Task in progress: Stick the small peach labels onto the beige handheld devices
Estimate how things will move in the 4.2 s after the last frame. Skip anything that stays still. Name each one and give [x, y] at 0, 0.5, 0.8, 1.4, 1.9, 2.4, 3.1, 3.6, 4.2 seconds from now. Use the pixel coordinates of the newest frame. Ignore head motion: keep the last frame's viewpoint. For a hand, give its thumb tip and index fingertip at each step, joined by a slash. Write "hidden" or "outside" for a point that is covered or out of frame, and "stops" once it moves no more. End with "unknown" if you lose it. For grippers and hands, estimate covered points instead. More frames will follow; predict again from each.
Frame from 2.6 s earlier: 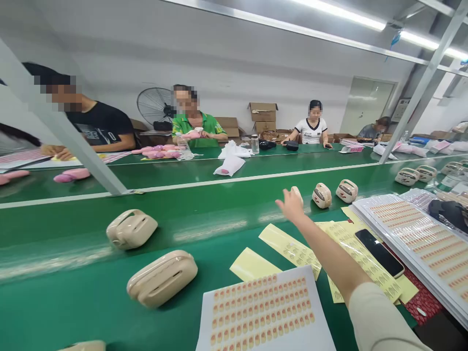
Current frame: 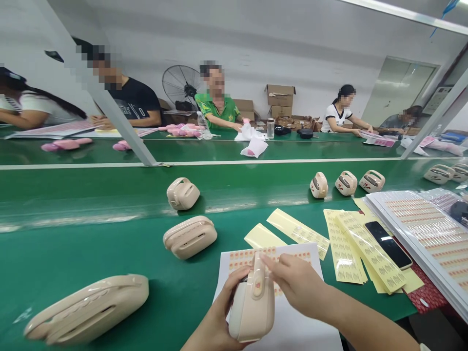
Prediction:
beige handheld device with handle: [252, 302] [249, 283] [248, 270] [248, 269] [249, 269] [253, 270] [255, 241] [249, 231] [250, 244]
right hand: [270, 279]/[255, 263] [273, 242]/[273, 232] [266, 265]/[274, 256] [263, 262]/[277, 265] [264, 265]/[268, 272] [265, 256]/[268, 242] [273, 229]/[270, 227] [264, 256]/[257, 253] [278, 227]/[277, 239]

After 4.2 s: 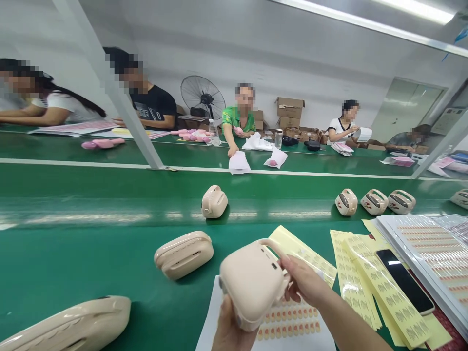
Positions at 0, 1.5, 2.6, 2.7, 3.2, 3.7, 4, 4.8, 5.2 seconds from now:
beige handheld device with handle: [253, 283] [344, 219] stops
beige handheld device with handle: [184, 254] hidden [248, 327] [248, 330] [245, 332] [245, 332] [248, 330] [248, 317] [248, 319]
right hand: [283, 252]/[280, 265] [264, 277]/[252, 261] [250, 319]/[257, 314] [250, 320]/[259, 316] [250, 318]/[252, 320] [264, 311]/[255, 310] [264, 320]/[255, 315] [268, 311]/[264, 305] [263, 315]/[261, 313]

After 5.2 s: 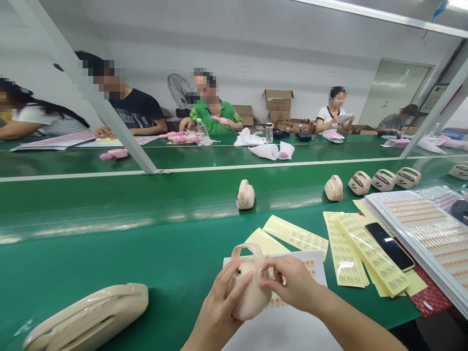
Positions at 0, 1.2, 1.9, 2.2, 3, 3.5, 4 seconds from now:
beige handheld device with handle: [249, 286] [245, 280] [256, 291] [256, 291] [258, 304] stops
left hand: [243, 292]/[251, 275] [239, 286]/[251, 273] [253, 299]/[253, 276] [256, 300]/[252, 276] [258, 327]/[255, 287] [259, 324]/[258, 285] [256, 322]/[255, 284]
right hand: [262, 282]/[260, 281] [260, 277]/[257, 272] [264, 287]/[268, 282] [264, 299]/[279, 281] [266, 303]/[275, 289] [267, 308]/[274, 297] [265, 279]/[274, 276]

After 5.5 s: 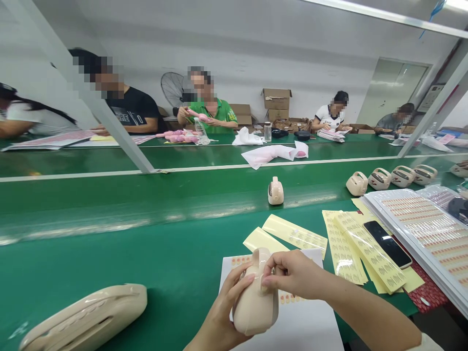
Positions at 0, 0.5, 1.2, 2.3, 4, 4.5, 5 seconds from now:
beige handheld device with handle: [256, 297] [256, 296] [260, 303] [249, 274] [269, 188] [280, 189] [280, 189]
beige handheld device with handle: [275, 192] [275, 192] [275, 192] [275, 192] [275, 192] [286, 212] [253, 276]
left hand: [255, 315]/[251, 280] [255, 314]/[249, 280] [261, 324]/[251, 284] [226, 281]/[241, 261] unknown
right hand: [259, 289]/[266, 285] [258, 286]/[266, 282] [256, 295]/[269, 261] [265, 267]/[276, 255] [272, 184]/[274, 181] [296, 209]/[290, 216] [296, 232]/[293, 234]

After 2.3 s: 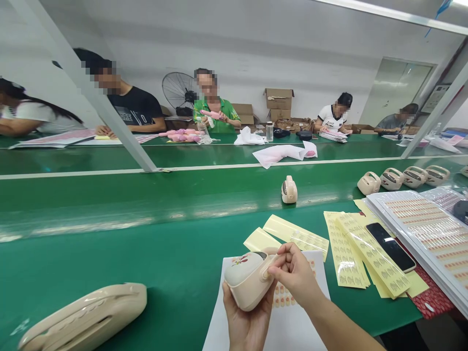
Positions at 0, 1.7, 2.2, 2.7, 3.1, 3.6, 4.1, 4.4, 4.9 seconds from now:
beige handheld device with handle: [249, 278] [270, 188] [282, 190] stops
beige handheld device with handle: [289, 190] [289, 190] [287, 218] [253, 278] [253, 280] [250, 266] [249, 263] [245, 263] [245, 263]
right hand: [266, 268]/[277, 257] [274, 184]/[276, 181] [298, 210]/[291, 216] [297, 233]/[294, 235] [296, 230]/[298, 234] [282, 230]/[284, 234] [269, 244]/[273, 247] [257, 254]/[264, 257] [256, 253]/[265, 258]

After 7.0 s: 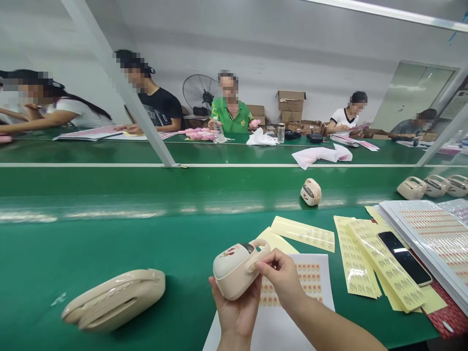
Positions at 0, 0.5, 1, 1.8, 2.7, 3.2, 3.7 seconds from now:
beige handheld device with handle: [238, 269] [244, 269] [247, 273] [242, 275] [242, 274] [265, 298] [264, 295]
left hand: [214, 277]/[230, 254] [220, 278]/[234, 253] [225, 276]/[241, 256] [215, 274]/[239, 254] [218, 277]/[232, 258] [256, 327]/[258, 284] [265, 309]/[262, 276]
right hand: [253, 265]/[262, 268] [257, 264]/[266, 271] [266, 257]/[281, 253] [271, 274]/[264, 272] [265, 275]/[260, 276] [273, 281]/[265, 267] [271, 280]/[268, 272]

